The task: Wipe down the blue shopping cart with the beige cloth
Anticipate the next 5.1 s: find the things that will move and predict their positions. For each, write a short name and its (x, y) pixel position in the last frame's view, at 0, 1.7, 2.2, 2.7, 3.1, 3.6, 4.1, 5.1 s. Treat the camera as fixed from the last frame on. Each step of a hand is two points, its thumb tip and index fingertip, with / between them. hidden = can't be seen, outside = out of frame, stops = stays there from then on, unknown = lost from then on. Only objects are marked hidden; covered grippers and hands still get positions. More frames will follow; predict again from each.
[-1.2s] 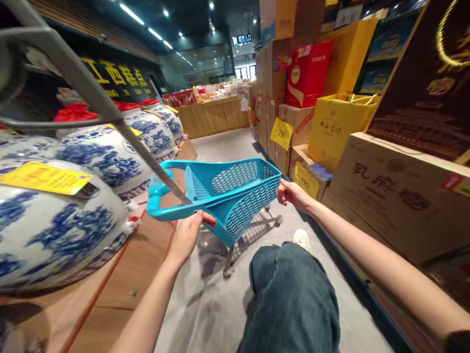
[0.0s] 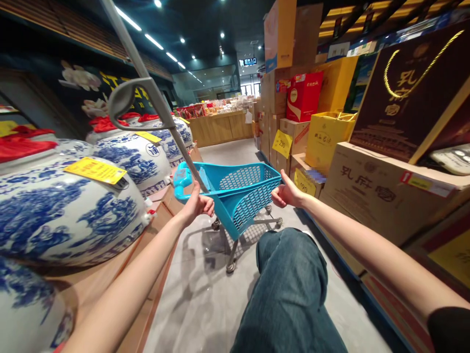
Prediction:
beige cloth: hidden hidden hidden hidden (246, 173) (235, 198) (238, 199) (248, 197)
left hand: (196, 180)/(202, 211) (227, 238)/(223, 252) (219, 239)/(218, 252) (225, 201)/(228, 213) (228, 172)/(233, 174) (227, 183)/(227, 187) (233, 186)/(229, 195) (233, 188)/(229, 196)

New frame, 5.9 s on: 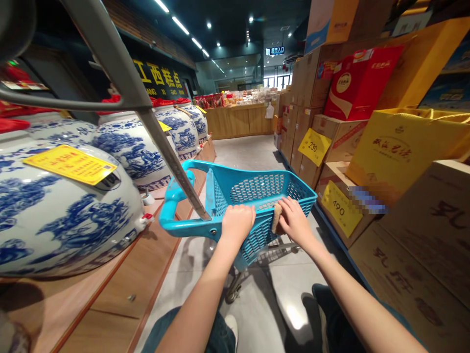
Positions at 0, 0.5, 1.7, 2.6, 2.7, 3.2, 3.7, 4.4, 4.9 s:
beige cloth: (277, 218) (277, 218) (272, 220) (275, 220) (270, 224) (269, 224) (267, 226) (283, 217) (275, 220)

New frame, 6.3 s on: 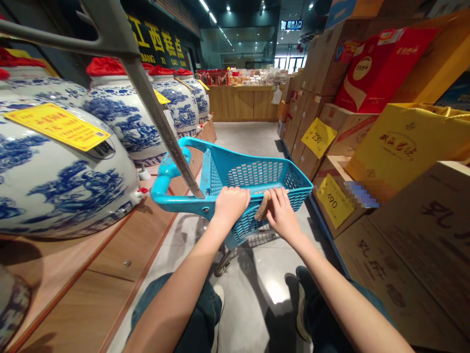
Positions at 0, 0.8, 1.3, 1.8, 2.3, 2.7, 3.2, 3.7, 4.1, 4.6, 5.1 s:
blue shopping cart: (237, 194) (236, 193) (236, 194) (237, 193) (237, 193) (236, 193) (236, 191) (233, 187) stops
beige cloth: (262, 206) (276, 202) (277, 202) (277, 203) (277, 202) (269, 206) (265, 206) (259, 203) (272, 199) (280, 198) (274, 199)
left hand: (247, 192)/(239, 199) (248, 191)/(240, 198) (248, 191)/(240, 198) (248, 191)/(241, 198) (249, 191)/(241, 198) (248, 190)/(240, 197) (246, 188)/(238, 195) (243, 184)/(237, 192) (241, 182)/(234, 192) (245, 182)/(238, 192) (246, 182)/(239, 192)
right hand: (271, 208)/(270, 190) (280, 203)/(279, 188) (281, 203)/(280, 187) (281, 203)/(281, 186) (280, 203)/(280, 187) (277, 207)/(274, 188) (275, 208)/(270, 189) (267, 205)/(266, 188) (277, 201)/(281, 185) (283, 194)/(284, 185) (279, 198)/(279, 186)

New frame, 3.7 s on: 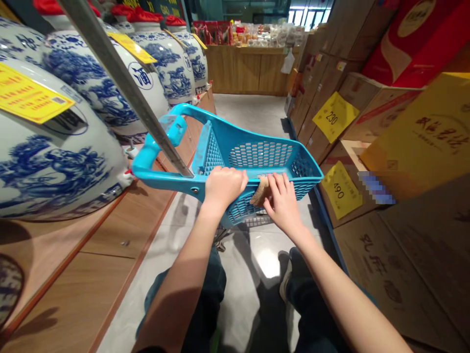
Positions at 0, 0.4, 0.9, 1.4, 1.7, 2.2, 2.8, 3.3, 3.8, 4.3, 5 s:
beige cloth: (260, 192) (275, 188) (284, 188) (277, 189) (268, 193) (295, 180) (284, 189) (279, 191) (279, 191) (277, 190) (272, 190)
right hand: (269, 196)/(269, 176) (280, 191)/(286, 173) (287, 184)/(290, 173) (283, 188)/(284, 174) (276, 191)/(277, 174) (272, 195)/(273, 173) (287, 189)/(288, 172) (284, 191)/(285, 172) (284, 191)/(287, 173) (282, 193)/(285, 173) (278, 194)/(280, 174)

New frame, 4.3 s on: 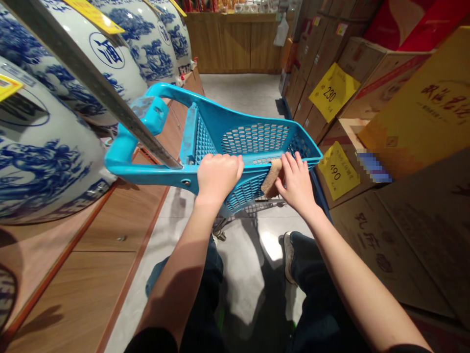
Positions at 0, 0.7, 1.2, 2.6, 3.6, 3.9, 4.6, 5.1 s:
beige cloth: (272, 176) (267, 176) (266, 176) (276, 174) (279, 175) (261, 180) (275, 175) (275, 174)
right hand: (277, 179)/(279, 157) (273, 180)/(275, 159) (271, 182)/(273, 159) (281, 176)/(281, 157) (284, 174)/(284, 156) (273, 181)/(268, 161) (280, 177)/(281, 156) (280, 176)/(281, 155)

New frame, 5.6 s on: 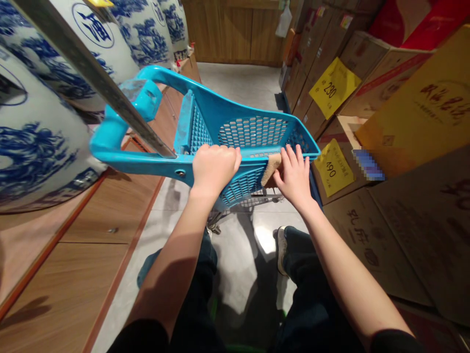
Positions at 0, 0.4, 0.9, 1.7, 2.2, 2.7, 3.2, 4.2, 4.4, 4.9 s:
beige cloth: (270, 170) (256, 174) (255, 174) (263, 170) (263, 170) (264, 170) (264, 170) (261, 170) (259, 172) (258, 176)
right hand: (275, 172)/(277, 150) (267, 177)/(268, 153) (269, 178)/(267, 153) (270, 177)/(275, 152) (270, 175)/(275, 152) (272, 174)/(276, 150) (272, 174)/(275, 151) (273, 174)/(274, 151) (269, 173)/(268, 157) (267, 175)/(265, 163)

